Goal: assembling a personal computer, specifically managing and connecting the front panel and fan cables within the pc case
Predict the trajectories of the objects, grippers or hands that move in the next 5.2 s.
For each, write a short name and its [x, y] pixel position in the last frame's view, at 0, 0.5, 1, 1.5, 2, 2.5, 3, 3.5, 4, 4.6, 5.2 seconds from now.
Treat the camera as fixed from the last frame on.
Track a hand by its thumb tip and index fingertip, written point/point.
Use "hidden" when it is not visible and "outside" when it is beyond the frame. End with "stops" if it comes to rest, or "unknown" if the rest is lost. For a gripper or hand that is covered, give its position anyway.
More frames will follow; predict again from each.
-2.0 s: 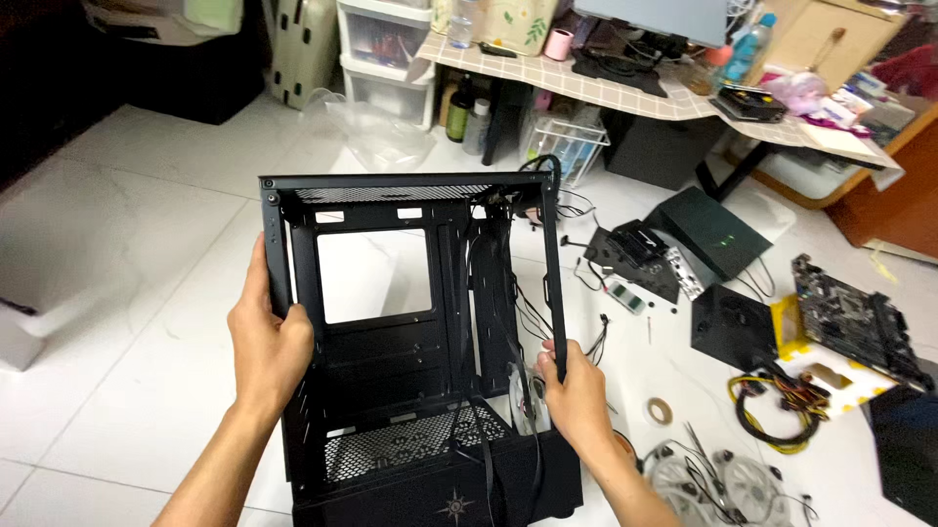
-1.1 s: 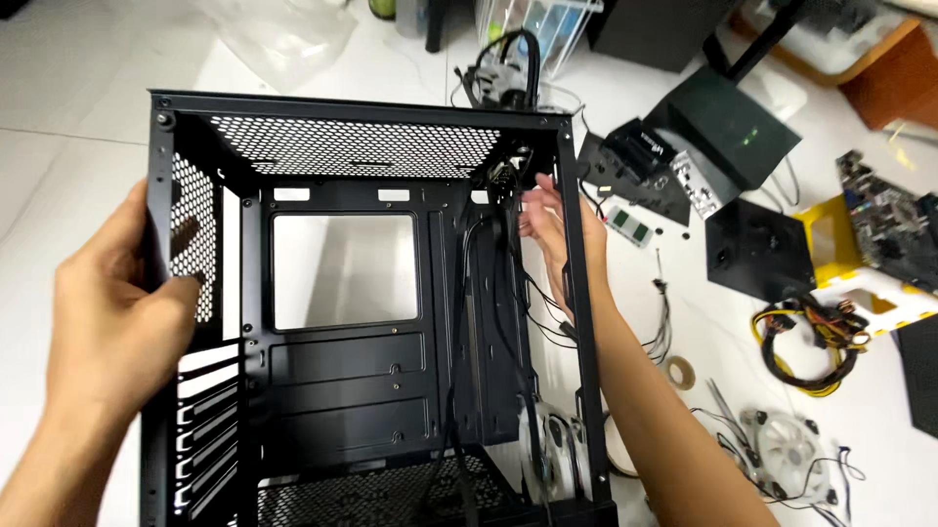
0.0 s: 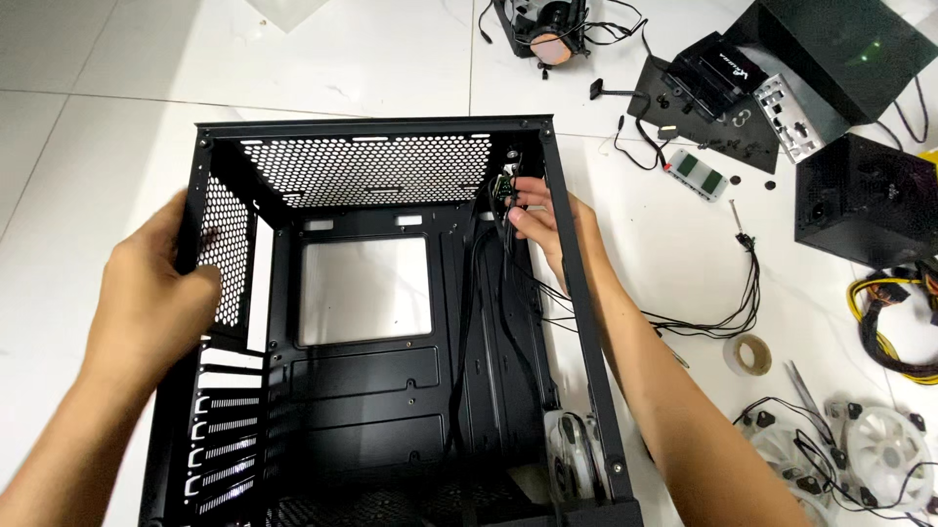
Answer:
bundle of thin black front panel cables: [554, 296] [556, 292] [648, 300] [651, 292] [661, 282] [668, 293] [654, 300] [643, 301] [650, 298] stops
left hand: [197, 271]/[236, 213] [518, 230]/[517, 220] [520, 228]/[514, 225] [518, 212]/[515, 237] [487, 203]/[481, 229] [486, 215]/[486, 212] [500, 192]/[515, 190] [509, 184]/[527, 202] [517, 193]/[525, 199] stops
right hand: [512, 213]/[515, 184] [512, 203]/[515, 181] [516, 204]/[519, 181] [519, 203]/[522, 189] [521, 217]/[529, 192] [520, 217]/[519, 181] [511, 187]/[518, 181] [510, 184]/[512, 181] [518, 189]/[525, 183] [517, 183]/[523, 179] [528, 179]/[536, 183]

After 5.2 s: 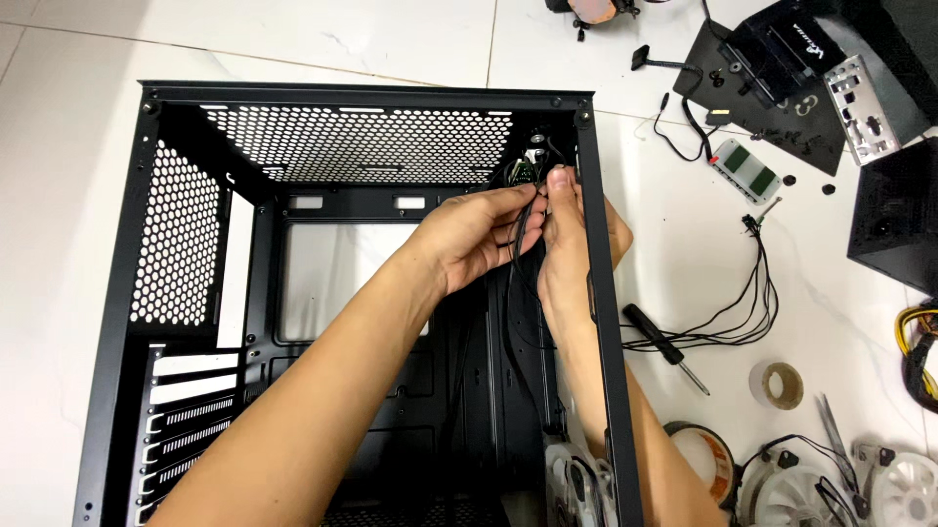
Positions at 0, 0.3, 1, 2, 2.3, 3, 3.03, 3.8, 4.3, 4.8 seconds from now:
bundle of thin black front panel cables: [689, 337] [686, 333] [683, 336] [677, 339] [573, 338] [758, 424] [780, 438] [927, 494] outside [851, 451]
left hand: [537, 184]/[544, 190] [536, 184]/[541, 188] [523, 223]/[536, 185] [499, 219]/[499, 227] [460, 178]/[455, 229] [432, 171]/[434, 202] [429, 180]/[434, 210] [417, 318]/[406, 287] [935, 499]/[924, 453] [846, 465]/[858, 441]
right hand: [551, 170]/[560, 175] [530, 175]/[547, 174] [525, 179]/[539, 177] [541, 201]/[543, 200] [535, 279]/[527, 294] [834, 360]/[844, 371] [850, 361]/[862, 373] outside [895, 467]/outside [843, 428]/[839, 406]

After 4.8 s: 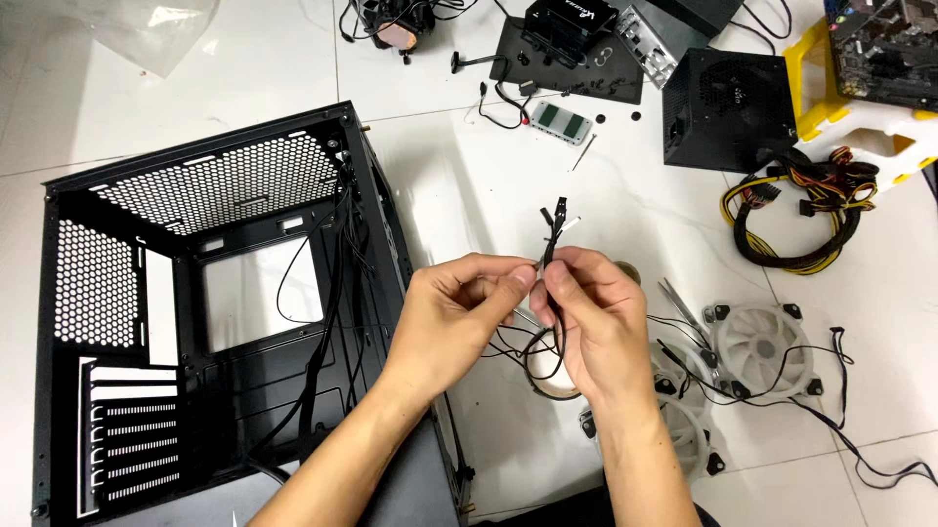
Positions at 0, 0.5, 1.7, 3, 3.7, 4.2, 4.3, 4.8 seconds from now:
bundle of thin black front panel cables: [548, 281] [528, 281] [536, 278] [540, 278] [540, 283] [545, 291] [550, 293] [540, 293]
left hand: [525, 286]/[534, 269] [516, 270]/[527, 256] [508, 288]/[509, 259] [505, 291]/[521, 270] [515, 293]/[522, 294] [525, 301]/[527, 308] [530, 306]/[529, 313] [521, 280]/[520, 254]
right hand: [553, 271]/[551, 257] [529, 288]/[526, 283] [554, 270]/[564, 278] [561, 276]/[570, 265] [561, 280]/[570, 261] [555, 284]/[563, 270] [564, 282]/[569, 270] [560, 279]/[554, 262]

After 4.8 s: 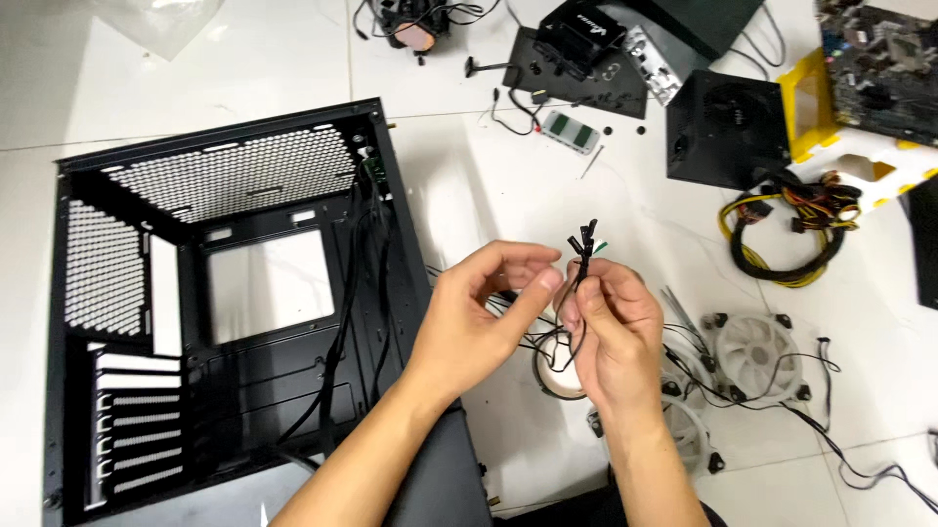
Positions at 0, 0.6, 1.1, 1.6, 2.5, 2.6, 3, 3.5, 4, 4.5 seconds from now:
bundle of thin black front panel cables: [572, 293] [546, 286] [545, 288] [547, 284] [567, 298] [563, 299] [562, 296] [564, 301] [570, 299] [555, 291]
left hand: [559, 279]/[558, 255] [533, 266]/[538, 261] [508, 233]/[514, 232] [485, 227]/[504, 213] [551, 307]/[558, 285] [544, 294]/[557, 281] [548, 312]/[554, 286] [544, 318]/[554, 283] [553, 316]/[556, 284] [542, 282]/[557, 259]
right hand: [587, 281]/[582, 265] [551, 286]/[560, 300] [554, 283]/[553, 272] [557, 282]/[554, 275] [586, 274]/[570, 260] [582, 275]/[568, 261] [579, 275]/[564, 260] [584, 273]/[568, 262] [589, 276]/[568, 265] [562, 283]/[552, 288]

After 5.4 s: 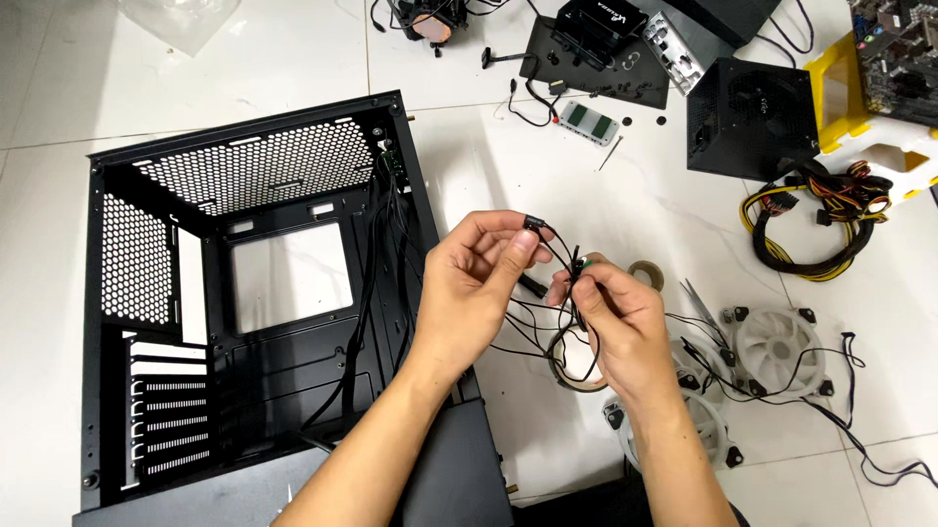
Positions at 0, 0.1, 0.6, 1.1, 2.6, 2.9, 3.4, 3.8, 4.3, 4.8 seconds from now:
bundle of thin black front panel cables: [570, 285] [569, 284] [566, 272] [577, 266] [574, 267] [574, 267] [570, 272] [561, 276] [553, 269] [541, 263]
left hand: [529, 240]/[534, 223] [526, 241]/[531, 222] [532, 240]/[535, 208] [527, 238]/[529, 202] [550, 256]/[547, 196] [560, 268]/[551, 206] [546, 250]/[519, 188] [515, 229]/[481, 178] [558, 273]/[559, 253] [532, 240]/[536, 221]
right hand: [581, 277]/[570, 294] [581, 279]/[570, 295] [572, 275]/[568, 267] [589, 266]/[586, 260] [584, 268]/[592, 262] [582, 269]/[589, 263] [578, 275]/[579, 265] [565, 284]/[567, 271] [556, 287]/[582, 263] [548, 292]/[562, 277]

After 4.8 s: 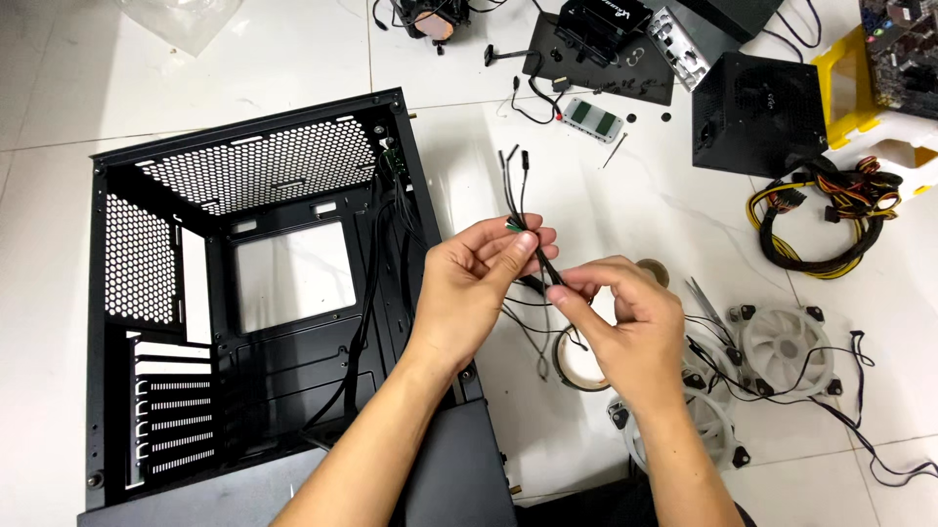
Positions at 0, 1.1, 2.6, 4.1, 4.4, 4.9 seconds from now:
bundle of thin black front panel cables: [542, 261] [546, 267] [576, 308] [574, 302] [599, 291] [623, 315]
left hand: [533, 238]/[538, 218] [544, 247]/[549, 226] [578, 305]/[598, 303] [580, 288]/[591, 290] [591, 297]/[607, 281] [612, 319]/[628, 314]
right hand: [550, 290]/[563, 275] [545, 298]/[559, 298] [598, 269]/[599, 285] [616, 273]/[604, 277] [617, 301]/[610, 314] [644, 333]/[650, 363]

